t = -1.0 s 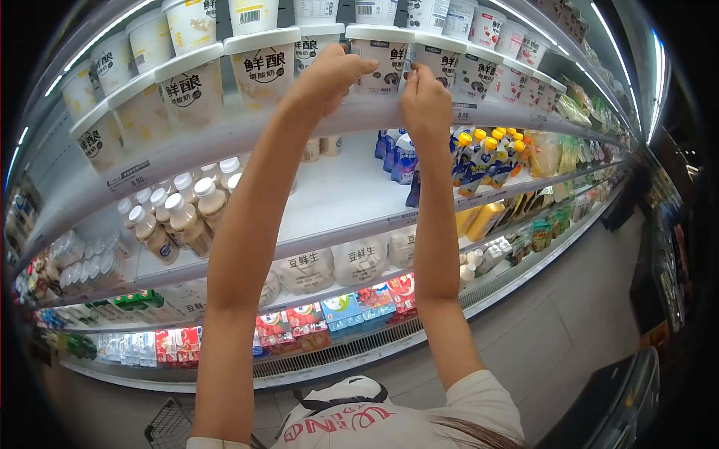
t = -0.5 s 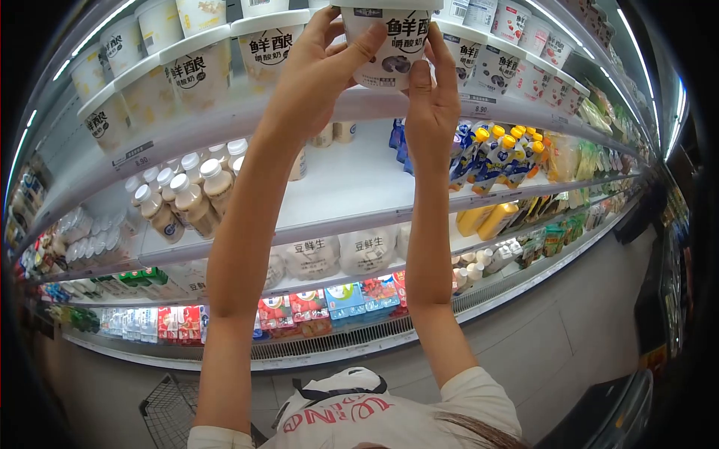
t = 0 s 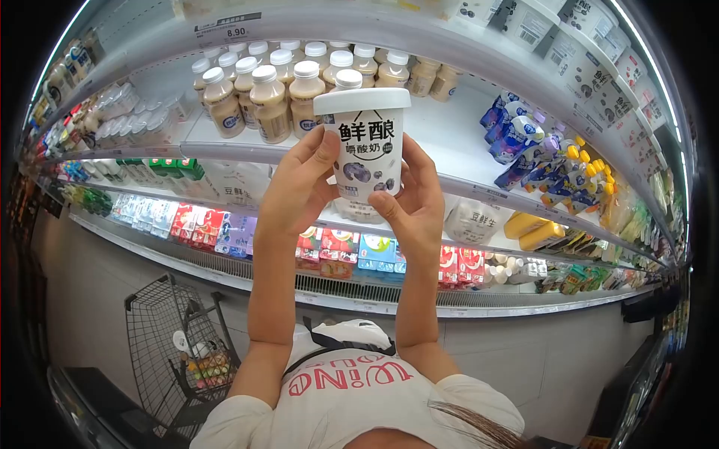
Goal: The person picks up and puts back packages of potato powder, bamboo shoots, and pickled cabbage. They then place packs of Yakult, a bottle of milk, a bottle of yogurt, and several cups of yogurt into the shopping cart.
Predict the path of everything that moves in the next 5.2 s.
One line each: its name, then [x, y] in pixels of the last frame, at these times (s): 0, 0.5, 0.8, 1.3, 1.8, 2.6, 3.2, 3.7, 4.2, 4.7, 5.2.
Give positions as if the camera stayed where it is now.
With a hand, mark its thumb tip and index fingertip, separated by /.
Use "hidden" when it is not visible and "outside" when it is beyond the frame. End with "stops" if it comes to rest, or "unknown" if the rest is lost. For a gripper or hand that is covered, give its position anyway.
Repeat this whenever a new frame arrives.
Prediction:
blueberry yogurt cup: [364, 144] [283, 170] [212, 201] [133, 303] [174, 332] [277, 340] stops
wire shopping cart: [178, 354] [178, 354] [178, 354] [178, 354] [166, 374] [164, 366] [184, 387] [212, 404] [259, 422] [311, 434] [347, 406]
left hand: [328, 127]/[352, 122] [241, 165]/[267, 153] [184, 210]/[188, 182] [139, 312]/[118, 300] [184, 332]/[163, 330] [190, 336]/[187, 340] [208, 366]/[212, 369] [245, 380]/[251, 384] [304, 397]/[306, 400] [360, 402]/[360, 404] [403, 390]/[399, 394]
right hand: [369, 194]/[404, 135] [280, 234]/[320, 144] [224, 243]/[237, 171] [152, 315]/[132, 290] [183, 340]/[175, 333] [182, 341]/[179, 337] [207, 363]/[206, 359] [244, 378]/[243, 374] [303, 395]/[299, 390] [359, 399]/[355, 395] [400, 384]/[388, 385]

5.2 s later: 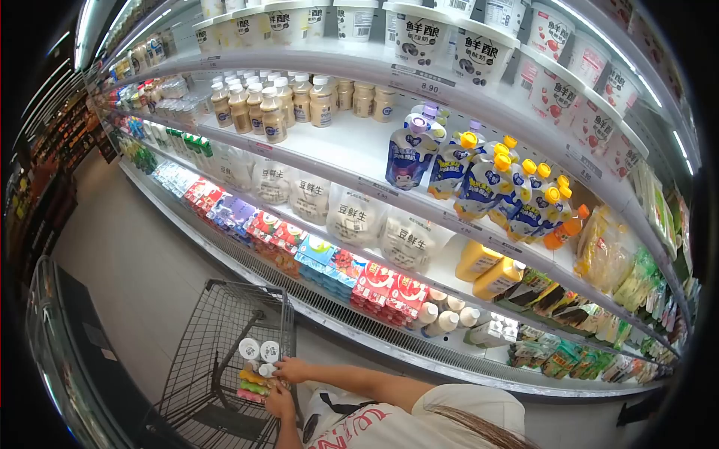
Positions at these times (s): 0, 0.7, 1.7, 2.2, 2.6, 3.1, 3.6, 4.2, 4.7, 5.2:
strawberry yogurt cup: [553, 95] [553, 95] [584, 105] [400, 247] [379, 258] [242, 317] [260, 358] [239, 368] [250, 367] [250, 371]
wire shopping cart: [225, 365] [327, 390] [327, 390] [327, 390] [327, 390] [327, 390] [327, 390] [207, 373] [215, 374] [199, 374]
left hand: [278, 383]/[277, 388] [353, 315]/[348, 299] [581, 102]/[558, 57] [393, 247]/[361, 217] [378, 264]/[342, 236] [247, 324]/[219, 316] [268, 359]/[243, 360] [244, 363]/[221, 368] [254, 364]/[229, 365] [273, 379]/[273, 380]
right hand: [284, 380]/[274, 375] [515, 193]/[521, 178] [574, 130]/[607, 108] [431, 255]/[427, 226] [411, 261]/[402, 234] [259, 310]/[246, 299] [271, 353]/[258, 349] [281, 362]/[280, 361] [276, 362]/[275, 360] [280, 368]/[280, 367]

